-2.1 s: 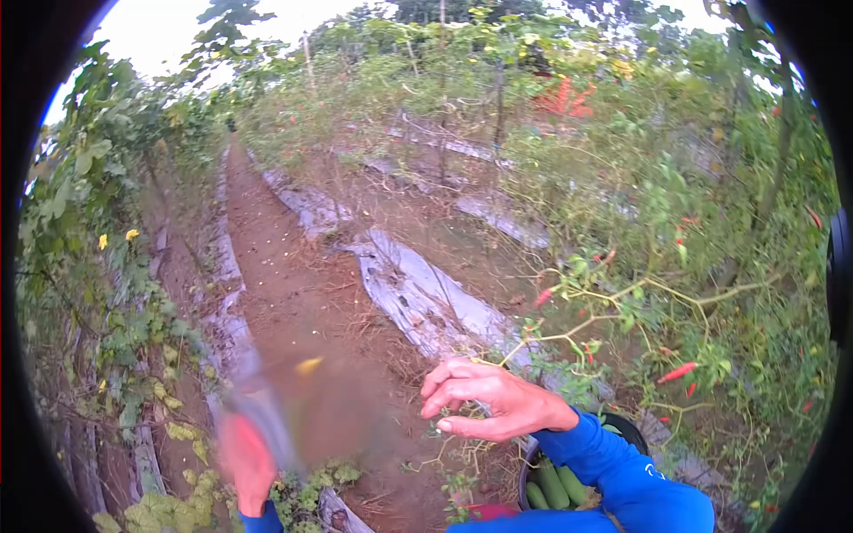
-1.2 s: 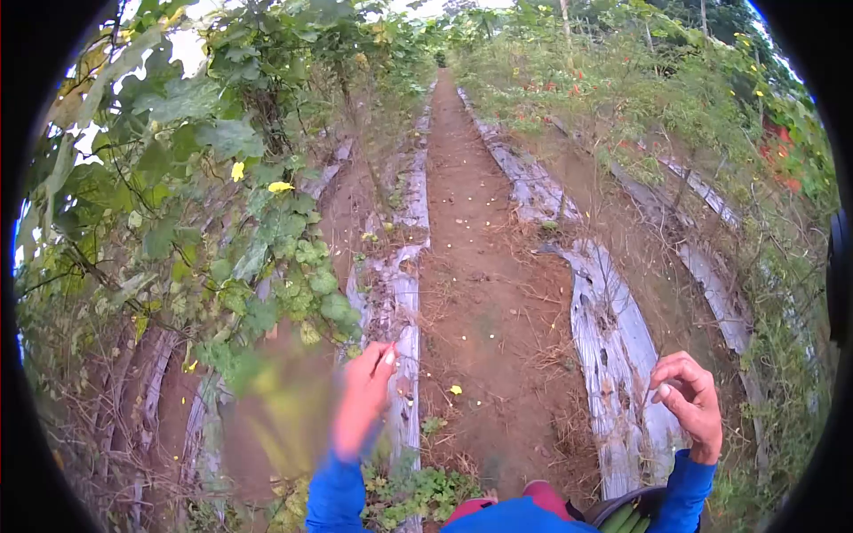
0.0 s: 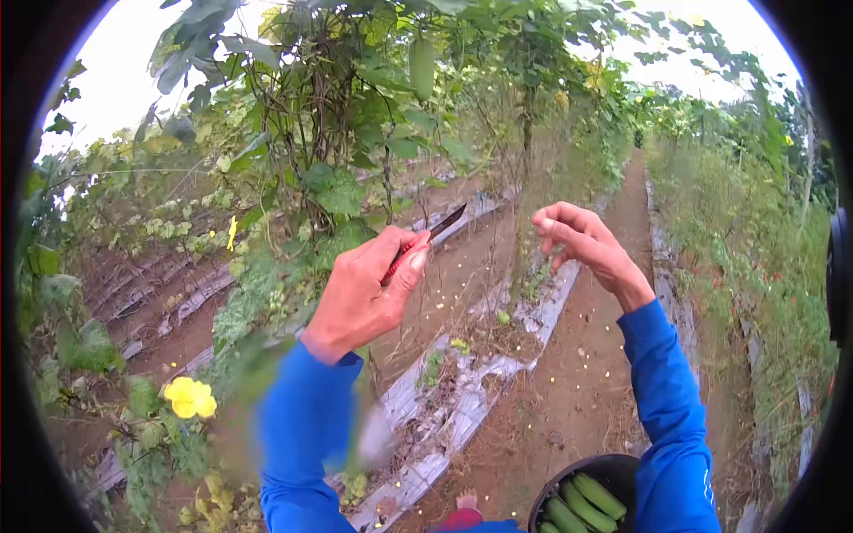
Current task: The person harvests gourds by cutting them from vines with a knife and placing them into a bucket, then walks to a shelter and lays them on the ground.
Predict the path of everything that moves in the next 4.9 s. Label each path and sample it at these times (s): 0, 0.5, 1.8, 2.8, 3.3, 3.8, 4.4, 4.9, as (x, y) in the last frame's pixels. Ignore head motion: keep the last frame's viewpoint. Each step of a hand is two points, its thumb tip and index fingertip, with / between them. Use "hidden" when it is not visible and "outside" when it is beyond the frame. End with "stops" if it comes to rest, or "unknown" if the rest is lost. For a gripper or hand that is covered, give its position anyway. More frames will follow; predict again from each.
red utility knife: (421, 241) (417, 53) (490, 153) hidden hidden (632, 174) (639, 176) (627, 165)
green gourd: (421, 65) (425, 73) (645, 263) (666, 311) (684, 243) hidden hidden hidden
left hand: (424, 253)/(419, 241) (416, 60)/(394, 64) (498, 156)/(484, 162) (595, 183)/(592, 186) (633, 175)/(632, 177) (631, 173)/(628, 173) (638, 176)/(637, 176) (628, 166)/(626, 165)
right hand: (548, 223)/(537, 224) (413, 60)/(417, 65) (636, 273)/(633, 280) (661, 307)/(659, 318) (680, 240)/(677, 248) (670, 227)/(671, 237) (660, 220)/(660, 226) (648, 204)/(645, 208)

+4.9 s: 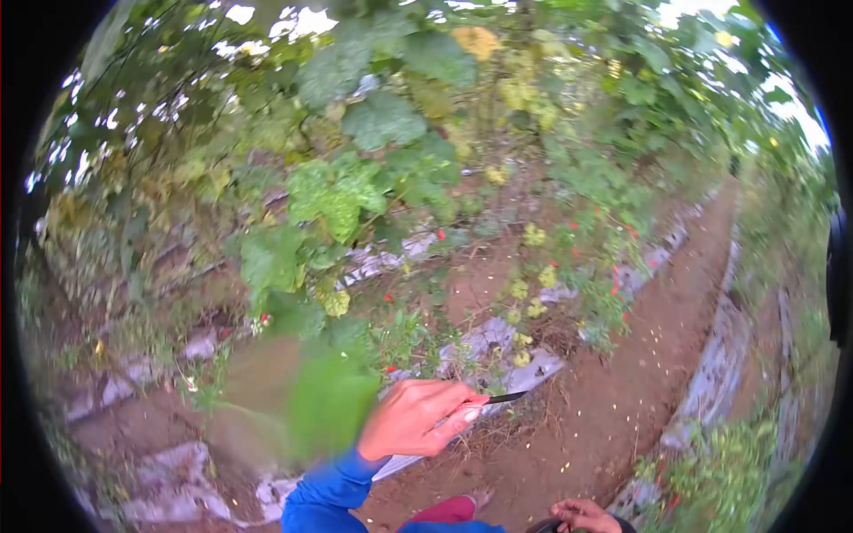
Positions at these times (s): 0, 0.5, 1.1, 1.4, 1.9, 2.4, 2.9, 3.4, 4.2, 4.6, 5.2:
red utility knife: (482, 400) (526, 376) (571, 348) (598, 373) (648, 298) (666, 261) (676, 239) (706, 230) (700, 206) (708, 208) (715, 204)

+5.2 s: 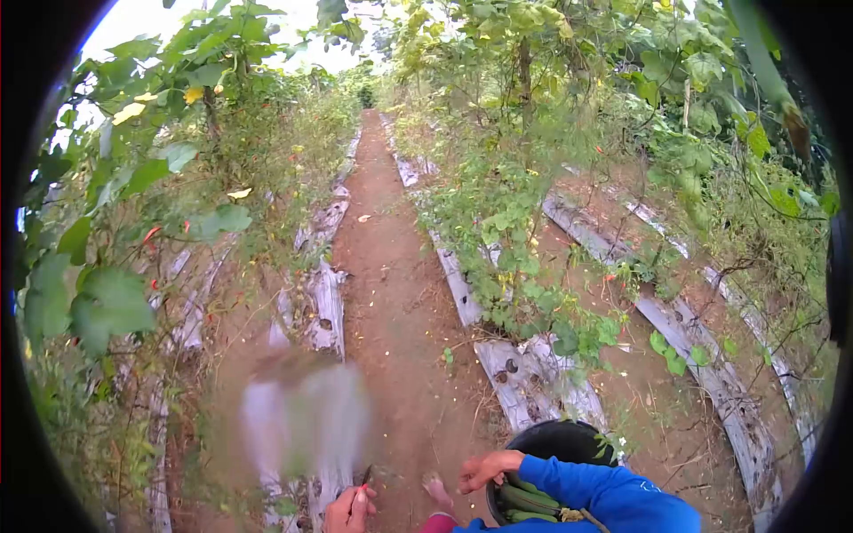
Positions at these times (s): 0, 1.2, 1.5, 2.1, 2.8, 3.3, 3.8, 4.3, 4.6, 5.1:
red utility knife: (361, 492) (349, 238) (340, 225) (336, 191) (344, 181) (341, 169) (346, 161) (352, 149) (350, 147) (355, 133)
left hand: (360, 493)/(372, 493) (345, 237)/(350, 243) (338, 224)/(342, 231) (335, 191)/(338, 196) (345, 178)/(349, 185) (339, 168)/(343, 172) (345, 160)/(349, 164) (351, 147)/(354, 151) (349, 146)/(351, 149) (354, 132)/(356, 135)
right hand: (463, 491)/(467, 486) (388, 264)/(391, 273) (375, 244)/(377, 254) (359, 212)/(363, 216) (372, 190)/(374, 199) (364, 177)/(368, 181) (361, 170)/(363, 173) (366, 156)/(369, 159) (365, 156)/(368, 159) (362, 144)/(364, 146)

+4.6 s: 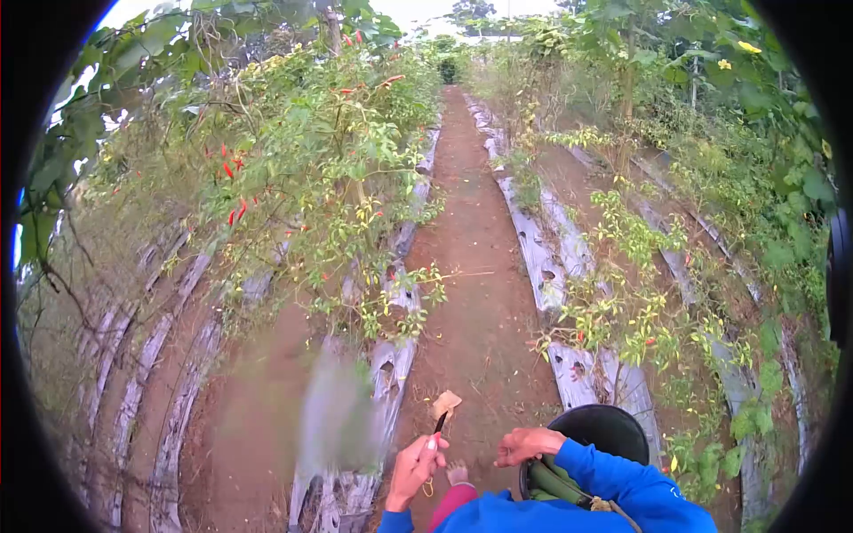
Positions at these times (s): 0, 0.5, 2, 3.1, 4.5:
red utility knife: (436, 436) (457, 266) (455, 140) (451, 81) (472, 50)
left hand: (430, 444)/(442, 448) (453, 266)/(461, 277) (453, 139)/(456, 144) (452, 81)/(453, 84) (472, 47)/(474, 48)
right hand: (500, 464)/(508, 457) (483, 330)/(491, 327) (471, 165)/(472, 167) (473, 75)/(475, 74) (484, 56)/(488, 57)

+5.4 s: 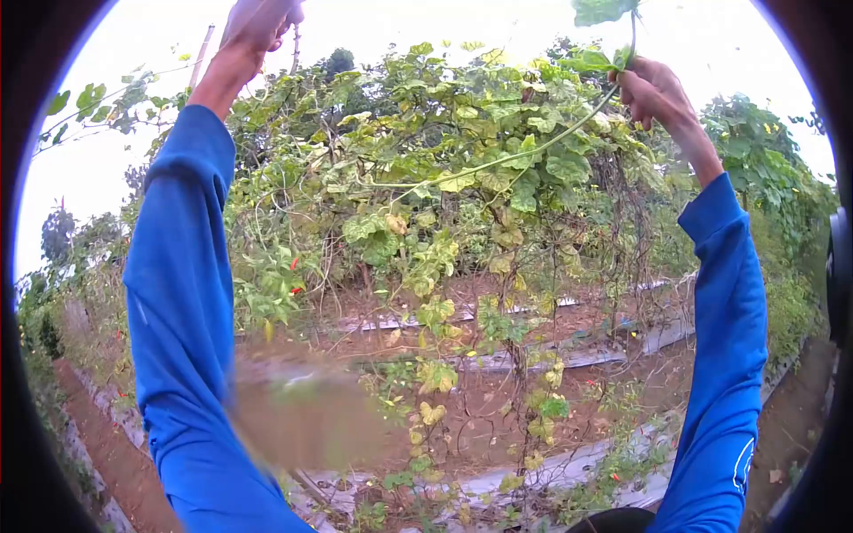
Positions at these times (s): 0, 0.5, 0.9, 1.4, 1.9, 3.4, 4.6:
red utility knife: hidden hidden outside outside (391, 47) (378, 14) (379, 40)
leafy vine shoot: (621, 77) (737, 94) (713, 80) (733, 73) outside (497, 3) outside
left hand: outside/(297, 12) outside outside outside (379, 57)/(369, 44) (386, 31)/(364, 6) (384, 62)/(369, 33)
right hand: (614, 74)/(612, 76) (728, 73)/(730, 80) (706, 63)/(707, 55) (727, 53)/(730, 57) outside (522, 18)/outside outside

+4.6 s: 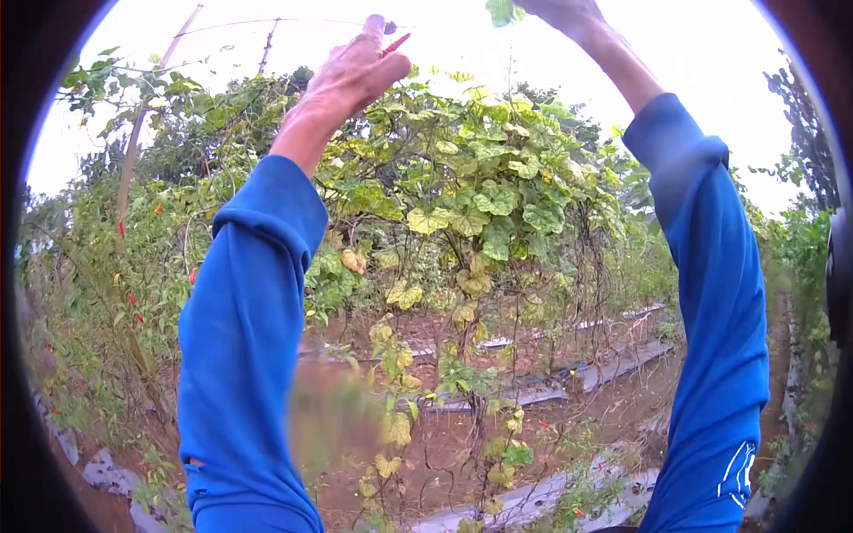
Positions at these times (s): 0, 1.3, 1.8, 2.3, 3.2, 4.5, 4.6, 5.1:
red utility knife: (395, 45) hidden hidden (392, 83) (387, 103) (383, 101) (383, 93) (385, 30)
leafy vine shoot: (504, 11) hidden hidden hidden (418, 55) (442, 62) (450, 63) (465, 66)

